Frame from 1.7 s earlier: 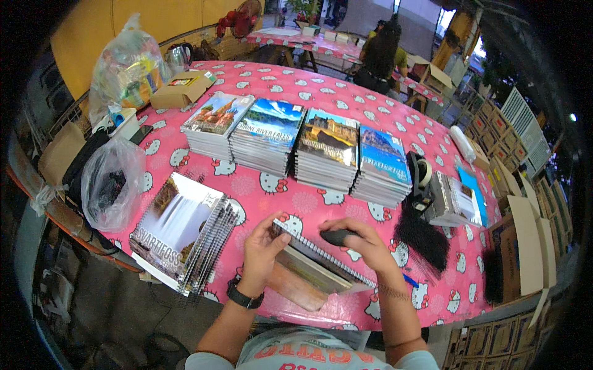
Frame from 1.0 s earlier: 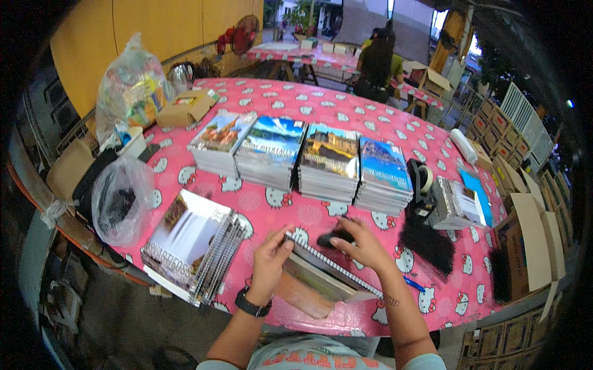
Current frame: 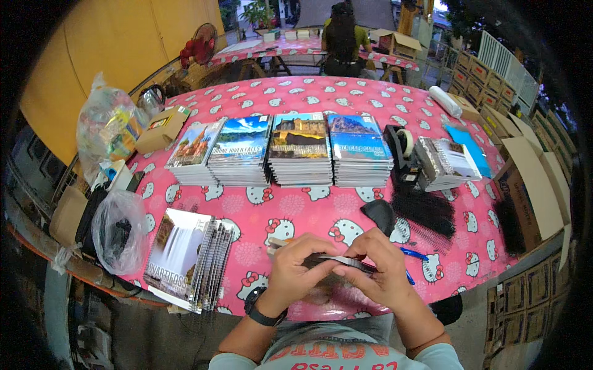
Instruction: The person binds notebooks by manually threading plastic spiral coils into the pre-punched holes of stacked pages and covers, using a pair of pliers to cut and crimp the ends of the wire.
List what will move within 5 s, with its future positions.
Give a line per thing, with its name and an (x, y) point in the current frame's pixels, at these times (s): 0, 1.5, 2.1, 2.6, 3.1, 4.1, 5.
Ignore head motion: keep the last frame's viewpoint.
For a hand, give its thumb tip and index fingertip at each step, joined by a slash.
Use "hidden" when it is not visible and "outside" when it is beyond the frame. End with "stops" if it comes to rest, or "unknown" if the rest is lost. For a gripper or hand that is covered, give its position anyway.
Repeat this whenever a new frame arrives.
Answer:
waterfall cover notebook: (341, 266) (183, 253) stops
waterfall cover notebook: (450, 158) (451, 155) (463, 167) (445, 161) (444, 161) (328, 237) (328, 236)
slotted wooden holder: (310, 285) (310, 285) (310, 285) (310, 285) (308, 270) (308, 253) (308, 253)
black spiral coil: (345, 262) (206, 261) stops
left hand: (338, 263)/(334, 251) (223, 248)/(219, 224) (283, 257)/(276, 240) (272, 253)/(266, 240) (288, 268)/(285, 249) (276, 269)/(271, 244) (286, 242)/(281, 224)
right hand: (340, 269)/(348, 254) (440, 180)/(442, 169) (446, 177)/(447, 173) (424, 172)/(428, 166) (425, 171)/(427, 164) (371, 238)/(381, 217) (361, 259)/(359, 241)

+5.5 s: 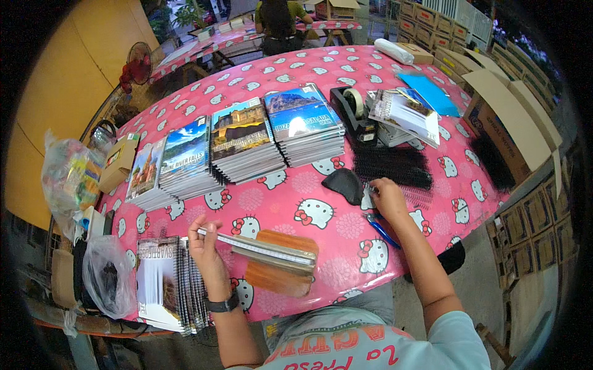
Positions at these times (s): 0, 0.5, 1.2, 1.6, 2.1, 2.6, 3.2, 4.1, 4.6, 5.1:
black rubber grip pad: (345, 184) (345, 184) (345, 184) (333, 183) (315, 212) (303, 217) (323, 230) (293, 218) (283, 218) (268, 226)
waterfall cover notebook: (258, 247) (252, 249) (253, 248) (252, 246) (248, 246) (243, 245) (264, 250) (269, 248) (281, 247) (280, 249)
black spiral coil: (400, 197) (358, 243) (348, 262) (348, 275) (350, 270) (342, 269) (324, 259) (323, 255) (297, 256) (283, 256)
left hand: (202, 229)/(198, 214) (317, 266)/(295, 235) (312, 265)/(313, 254) (323, 272)/(319, 260) (320, 268)/(316, 256) (319, 267)/(314, 255) (300, 267)/(290, 251) (293, 257)/(235, 223) (244, 240)/(223, 220) (239, 239)/(224, 221)
right hand: (375, 191)/(372, 182) (350, 244)/(339, 228) (339, 266)/(327, 251) (342, 201)/(332, 184) (330, 207)/(330, 191) (303, 232)/(309, 204) (338, 245)/(330, 235) (301, 229)/(297, 217) (293, 228)/(285, 222) (274, 231)/(264, 222)

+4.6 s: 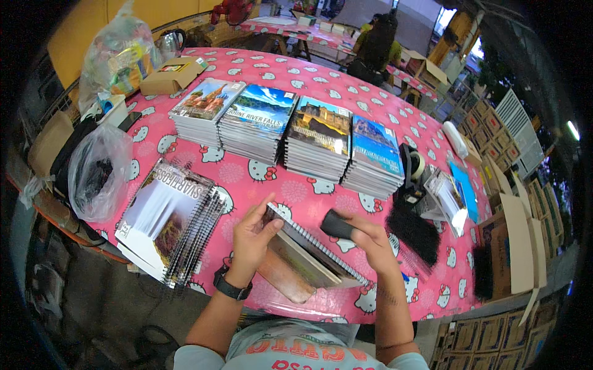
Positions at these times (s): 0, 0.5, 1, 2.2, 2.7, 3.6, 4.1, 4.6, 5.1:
black rubber grip pad: (337, 225) (320, 224) (350, 222) stops
waterfall cover notebook: (316, 248) (317, 249) (331, 256) (285, 226) (151, 210) stops
waterfall cover notebook: (448, 199) (448, 199) (448, 199) (448, 199) (448, 196) (317, 256) (290, 244) (289, 236) (286, 238)
black spiral coil: (341, 264) (334, 257) (345, 248) (294, 200) (182, 227) stops
left hand: (284, 223)/(272, 193) (281, 220)/(274, 194) (328, 242)/(331, 219) (216, 202)/(212, 187) (101, 220)/(88, 208) (260, 245)/(259, 227) (238, 231)/(231, 216) (242, 205)/(248, 193) (244, 192)/(247, 182)
right hand: (347, 238)/(333, 229) (330, 231)/(316, 218) (346, 265)/(355, 232) (418, 250)/(435, 211) (438, 207)/(441, 200) (350, 262)/(356, 241) (326, 267)/(325, 254) (311, 275)/(320, 247) (387, 252)/(397, 246)

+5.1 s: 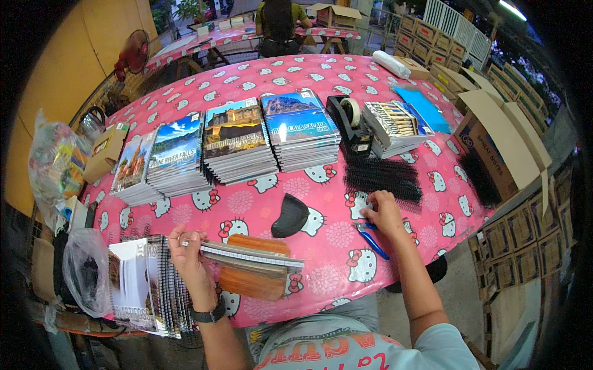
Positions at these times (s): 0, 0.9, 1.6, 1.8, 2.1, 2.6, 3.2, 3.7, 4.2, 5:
black rubber grip pad: (291, 216) (291, 216) (291, 216) (291, 216) (291, 216) (293, 221) (316, 232) (294, 237) (284, 230) (264, 229)
waterfall cover notebook: (243, 256) (241, 253) (226, 249) (226, 245) (218, 249) (216, 241) (222, 245) (236, 250) (249, 249) (255, 245)
black spiral coil: (385, 209) (346, 246) (327, 257) (330, 267) (326, 269) (326, 263) (326, 257) (309, 264) (303, 258) (287, 247)
left hand: (186, 235)/(187, 223) (304, 263)/(293, 243) (303, 267)/(300, 243) (304, 275)/(299, 250) (297, 272)/(293, 262) (303, 263)/(297, 253) (300, 259)/(285, 237) (281, 262)/(258, 226) (251, 252)/(202, 221) (211, 236)/(196, 219)
right hand: (366, 211)/(373, 201) (339, 250)/(328, 232) (320, 264)/(312, 252) (317, 272)/(307, 255) (308, 251)/(299, 228) (295, 237)/(292, 211) (351, 223)/(314, 223) (318, 237)/(304, 231) (300, 234)/(288, 226) (267, 219)/(263, 220)

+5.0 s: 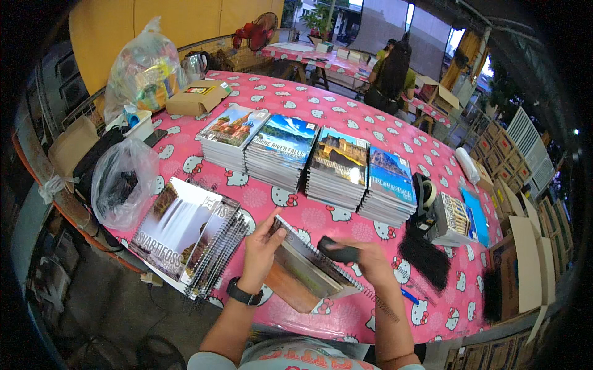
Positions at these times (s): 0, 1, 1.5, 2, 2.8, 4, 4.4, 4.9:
waterfall cover notebook: (317, 259) (337, 272) (351, 276) (342, 282) (174, 227) (185, 228) stops
Parthenon cover notebook: (459, 216) (459, 216) (459, 216) (459, 216) (459, 216) (442, 205) (364, 248) (343, 270)
black spiral coil: (345, 274) (344, 268) (352, 263) (354, 262) (198, 247) (210, 244) stops
left hand: (285, 232)/(276, 210) (309, 242)/(308, 220) (347, 272)/(350, 256) (351, 268)/(351, 254) (222, 196)/(220, 191) (319, 261)/(341, 250) (329, 271)/(328, 244) (305, 253)/(304, 242)
right hand: (347, 244)/(334, 243) (343, 270)/(350, 233) (348, 277)/(362, 258) (355, 272)/(365, 261) (383, 290)/(384, 278) (447, 230)/(450, 229) (346, 308)/(351, 291) (378, 289)/(380, 279)

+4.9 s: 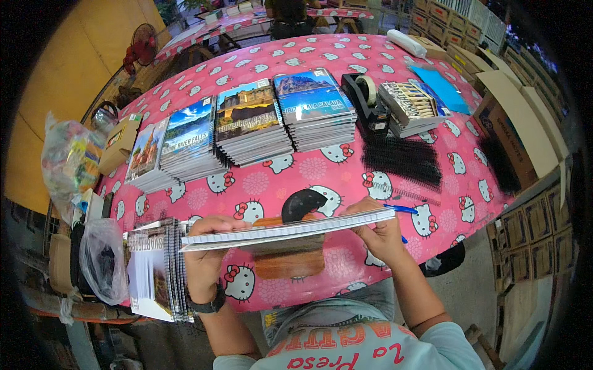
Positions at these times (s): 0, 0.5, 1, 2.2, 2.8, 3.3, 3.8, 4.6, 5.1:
black rubber grip pad: (302, 203) (302, 203) (302, 203) (302, 203) (303, 204) (320, 194) (315, 205) (333, 231) (320, 217)
Parthenon cover notebook: (289, 230) (277, 230) (275, 232) (264, 229) (251, 227) (243, 228) (241, 229) (263, 231) (261, 232)
black spiral coil: (410, 194) (410, 194) (410, 194) (369, 238) (358, 251) (357, 248) (361, 250) (354, 248) (347, 242)
left hand: (229, 241)/(226, 228) (217, 243)/(212, 215) (210, 229)/(214, 218) (334, 242)/(330, 218) (325, 251)/(327, 240) (330, 247)/(328, 235) (330, 250)/(325, 232) (300, 245)/(292, 223) (302, 245)/(283, 209)
right hand: (351, 226)/(346, 215) (326, 241)/(318, 213) (325, 218)/(314, 218) (358, 244)/(349, 231) (332, 212)/(323, 190) (334, 207)/(331, 190) (315, 225)/(317, 194) (354, 228)/(331, 219) (337, 227)/(324, 216)

